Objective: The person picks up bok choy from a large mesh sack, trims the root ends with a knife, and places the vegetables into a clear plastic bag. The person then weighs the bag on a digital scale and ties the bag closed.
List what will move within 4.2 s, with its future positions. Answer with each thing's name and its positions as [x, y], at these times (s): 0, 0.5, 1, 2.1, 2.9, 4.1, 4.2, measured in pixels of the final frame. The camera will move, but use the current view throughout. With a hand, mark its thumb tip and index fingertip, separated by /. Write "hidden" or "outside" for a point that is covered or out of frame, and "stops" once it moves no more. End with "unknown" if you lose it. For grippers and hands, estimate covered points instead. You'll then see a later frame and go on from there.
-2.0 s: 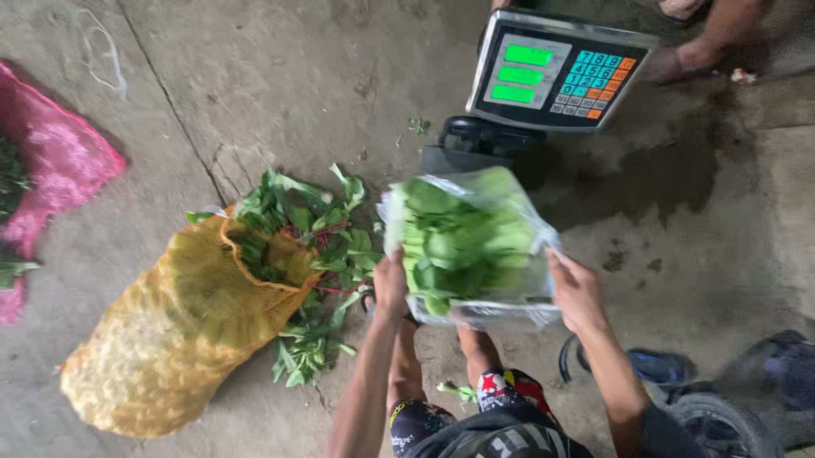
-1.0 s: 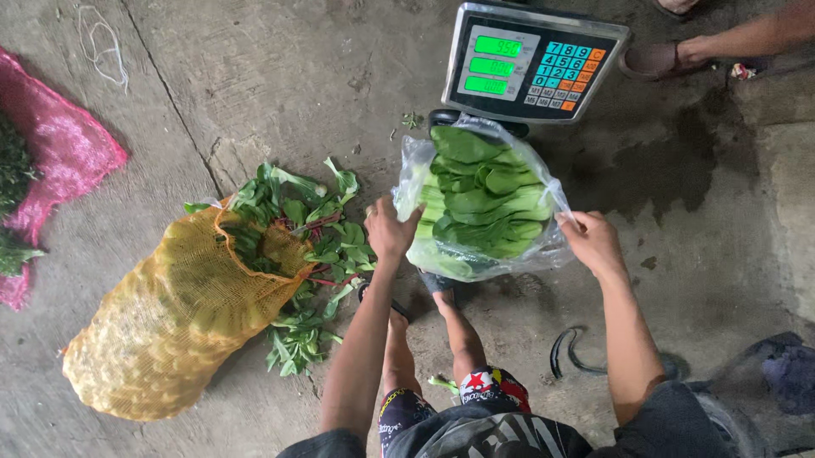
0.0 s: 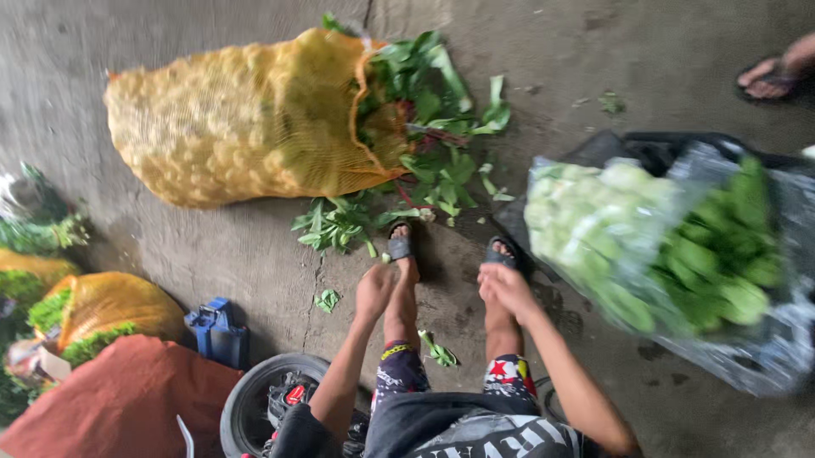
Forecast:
large orange mesh sack of bok choy: [255, 121] [253, 127] [254, 115] [263, 125] [297, 132] stops
knife with red handle: hidden [420, 124] [426, 69] hidden [479, 235] [496, 214] [496, 214]
bunch of bok choy: hidden hidden hidden hidden [455, 193] [443, 217] [434, 217]
left hand: [393, 268]/[389, 265] [377, 92]/[384, 94] [302, 72]/[301, 69] [390, 91]/[374, 71] [460, 205]/[456, 193] [437, 206]/[448, 196] [426, 207]/[437, 199]
right hand: [486, 276]/[479, 270] [424, 130]/[427, 115] [402, 69]/[402, 63] [395, 84]/[389, 75] [499, 218]/[494, 216] [479, 166]/[489, 145] [486, 167]/[494, 142]

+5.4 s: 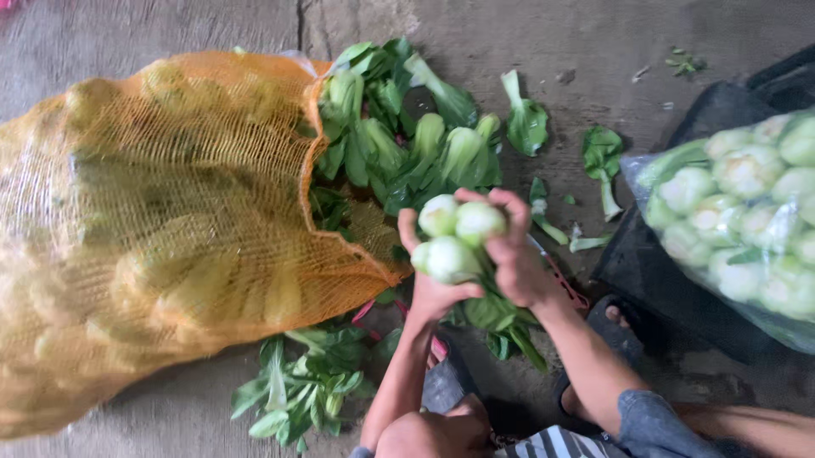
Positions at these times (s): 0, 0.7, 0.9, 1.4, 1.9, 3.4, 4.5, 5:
clear plastic bag of bok choy: [736, 223] [736, 223] [736, 223] [736, 223] outside [797, 343] stops
bunch of bok choy: [465, 254] [703, 338] hidden outside outside hidden hidden hidden
bunch of bok choy: [446, 155] [446, 155] [446, 155] [446, 155] [446, 155] [446, 151] [418, 344] [411, 304]
left hand: [478, 291]/[418, 226] [788, 77]/[798, 86] outside outside outside [446, 121]/[407, 126] [423, 349]/[432, 337] [420, 313]/[422, 292]
right hand: [494, 236]/[486, 192] [707, 346]/[669, 245] unknown

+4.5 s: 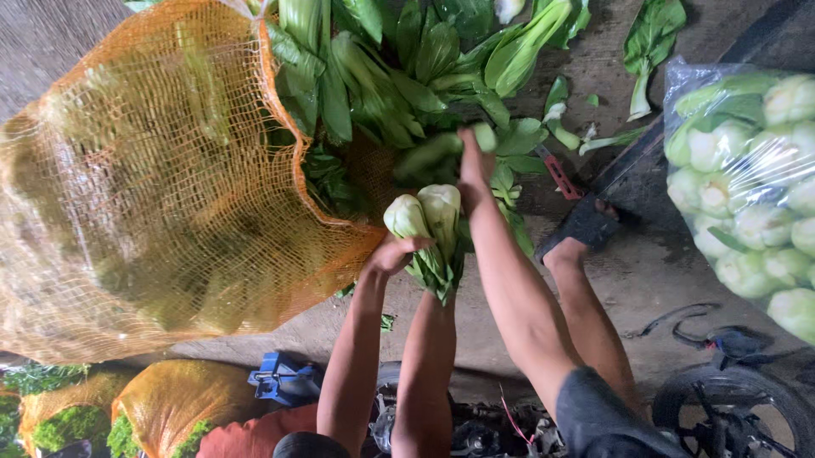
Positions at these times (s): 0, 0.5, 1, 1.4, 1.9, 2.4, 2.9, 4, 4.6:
clear plastic bag of bok choy: [745, 184] [745, 184] [745, 184] [745, 184] [745, 184] [808, 153] outside outside outside
bunch of bok choy: [427, 232] [417, 207] [600, 315] outside hidden outside outside hidden hidden
left hand: [431, 242]/[438, 221] [427, 221]/[426, 187] [586, 377]/[550, 215] outside/[656, 445] unknown
right hand: [460, 103]/[478, 129] outside [596, 356]/[684, 245] outside unknown

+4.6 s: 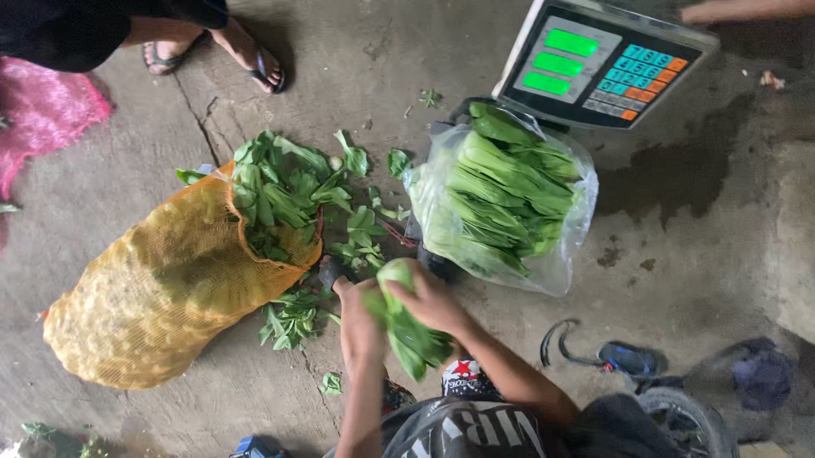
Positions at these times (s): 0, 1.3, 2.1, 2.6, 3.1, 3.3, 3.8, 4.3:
clear plastic bag of bok choy: [503, 197] [503, 197] [503, 197] [503, 197] [503, 197] [503, 197] [488, 196] [483, 201]
single bok choy head: [407, 316] hidden [459, 309] [349, 280] [286, 251] [259, 245] hidden hidden
small bok choy head: hidden [471, 231] [528, 308] [481, 211] [475, 196] [475, 196] hidden hidden
left hand: [352, 295]/[377, 289] [421, 230]/[421, 236] [454, 308]/[462, 283] [357, 256]/[343, 256] [300, 231]/[274, 239] [263, 227]/[219, 243] [490, 255]/[478, 262] [453, 258]/[466, 244]
right hand: [391, 287]/[391, 274] [448, 223]/[462, 200] [510, 307]/[508, 267] [450, 200]/[451, 187] [544, 212]/[548, 195] [593, 214]/[604, 193] [518, 128]/[525, 117] [538, 120]/[534, 118]

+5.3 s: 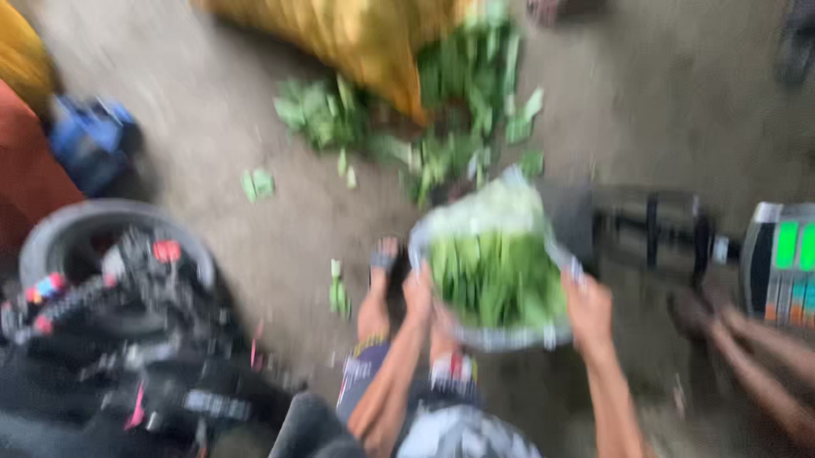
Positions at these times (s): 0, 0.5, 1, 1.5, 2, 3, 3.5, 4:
clear plastic bag of bok choy: [493, 263] [382, 249] [344, 223] [371, 231] [376, 226] [354, 219] [352, 217] [345, 221]
left hand: [426, 253]/[433, 272] [376, 266]/[377, 288] [382, 220]/[367, 231] [408, 228]/[393, 236] [397, 243]/[376, 250] [381, 250]/[364, 251] [380, 244]/[362, 249] [297, 273]/[304, 285]
right hand: [566, 275]/[563, 285] [450, 261]/[450, 277] [394, 257]/[393, 267] [469, 277]/[484, 266] [489, 304]/[543, 231] [405, 243]/[403, 245] [442, 242]/[441, 253] [436, 217]/[431, 224]

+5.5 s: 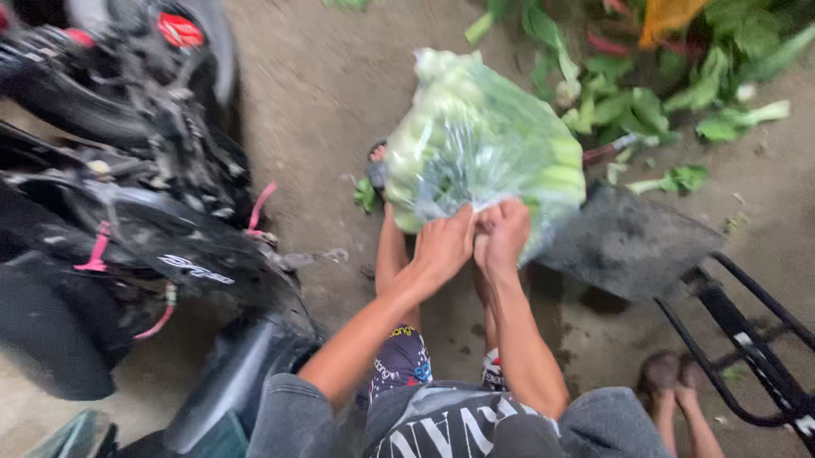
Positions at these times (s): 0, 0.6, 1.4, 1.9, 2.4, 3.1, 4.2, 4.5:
clear plastic bag of bok choy: [481, 153] [464, 145] [448, 140] [455, 140] [457, 143] [448, 141] [462, 152] [467, 146]
left hand: [476, 213]/[473, 214] [495, 228]/[488, 210] [491, 208]/[495, 204] [495, 215]/[491, 200] [490, 215]/[485, 213] [497, 208]/[486, 206] [498, 208]/[492, 202] [488, 205]/[490, 197]
right hand: [512, 192]/[503, 212] [467, 211]/[479, 202] [513, 217]/[476, 203] [510, 209]/[483, 190] [509, 215]/[496, 187] [505, 189]/[504, 182] [499, 202]/[494, 193] [484, 180]/[489, 174]

